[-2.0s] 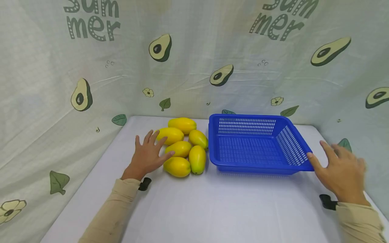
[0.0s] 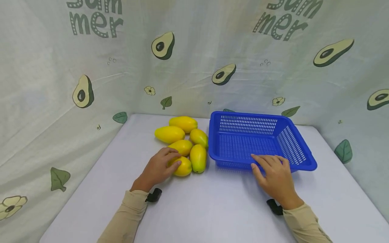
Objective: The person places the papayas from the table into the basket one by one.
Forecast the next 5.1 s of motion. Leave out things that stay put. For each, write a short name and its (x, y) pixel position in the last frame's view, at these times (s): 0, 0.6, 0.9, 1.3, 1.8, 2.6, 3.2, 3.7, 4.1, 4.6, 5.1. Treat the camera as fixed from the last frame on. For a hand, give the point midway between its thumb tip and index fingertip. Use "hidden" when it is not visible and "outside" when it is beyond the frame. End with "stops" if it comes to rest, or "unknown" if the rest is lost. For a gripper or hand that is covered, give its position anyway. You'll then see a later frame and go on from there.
yellow papaya: (179, 166) (180, 165) (178, 164) (179, 164) (179, 164) (179, 161) (181, 150) (187, 143) (192, 137) (198, 131) (203, 129)
left hand: (181, 162) (182, 164) (181, 166) (181, 166) (182, 167) (181, 162) (182, 150) (187, 141) (193, 134) (200, 127) (206, 126)

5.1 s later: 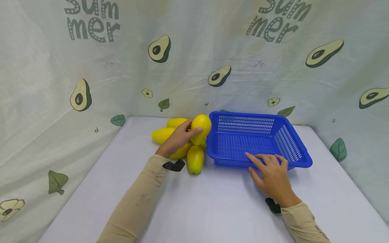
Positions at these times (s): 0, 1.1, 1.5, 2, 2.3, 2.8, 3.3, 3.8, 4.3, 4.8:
yellow papaya: (200, 129) (211, 125) (218, 123) (223, 126) (225, 127) (229, 124) (235, 127) (236, 124) (239, 124) (246, 126)
left hand: (202, 126) (214, 121) (220, 120) (226, 123) (227, 124) (232, 121) (237, 124) (239, 121) (240, 121) (247, 124)

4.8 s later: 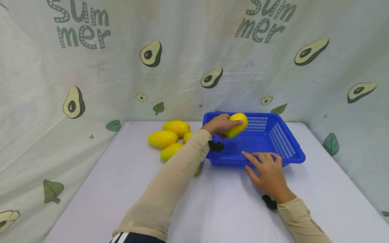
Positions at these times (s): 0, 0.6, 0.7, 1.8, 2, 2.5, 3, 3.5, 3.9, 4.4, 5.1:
yellow papaya: (235, 126) (230, 152) stops
yellow-green papaya: (198, 168) (198, 168) (198, 168) (198, 168) (198, 168) (198, 168) (198, 168) (198, 168) (198, 168) (189, 165) (191, 165)
left hand: (239, 124) (240, 120) (238, 121) (226, 128) (223, 128) (212, 134) (201, 141) (192, 145) (189, 152) (193, 154) (197, 158)

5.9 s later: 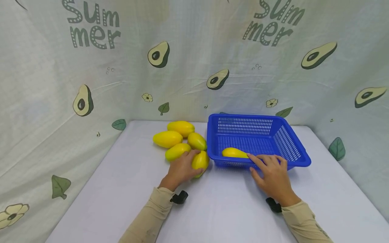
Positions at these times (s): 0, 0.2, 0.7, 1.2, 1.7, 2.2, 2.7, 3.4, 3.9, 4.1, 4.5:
yellow-green papaya: (200, 163) (200, 163) (201, 161) (199, 159) (197, 155) (197, 151) (194, 145) (195, 137) (195, 132) (196, 130) (200, 126)
left hand: (202, 162) (202, 163) (203, 163) (200, 159) (197, 154) (197, 150) (192, 145) (194, 135) (195, 129) (196, 126) (200, 123)

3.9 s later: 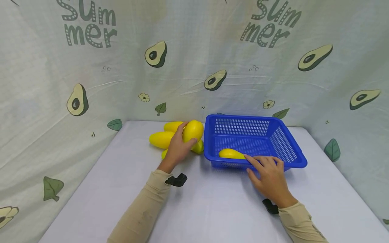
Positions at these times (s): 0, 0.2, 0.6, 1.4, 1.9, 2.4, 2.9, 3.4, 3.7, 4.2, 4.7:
yellow-green papaya: (193, 133) (193, 130) (197, 127) (204, 121) (209, 121) (213, 120) (218, 121) (228, 119) (232, 121) (243, 123) (251, 127)
left hand: (193, 130) (194, 127) (197, 124) (206, 115) (212, 115) (216, 114) (222, 115) (231, 114) (237, 116) (250, 119) (259, 124)

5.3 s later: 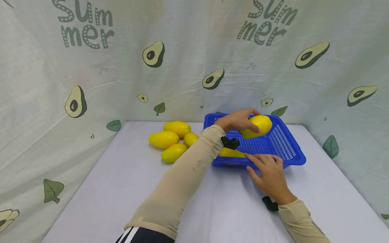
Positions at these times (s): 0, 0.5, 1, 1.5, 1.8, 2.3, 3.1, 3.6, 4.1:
yellow-green papaya: (257, 126) (260, 125) (262, 125) (265, 146) stops
left hand: (263, 124) (266, 121) (268, 121) (267, 121) (261, 122) (245, 125) (212, 130) (191, 133) (171, 130)

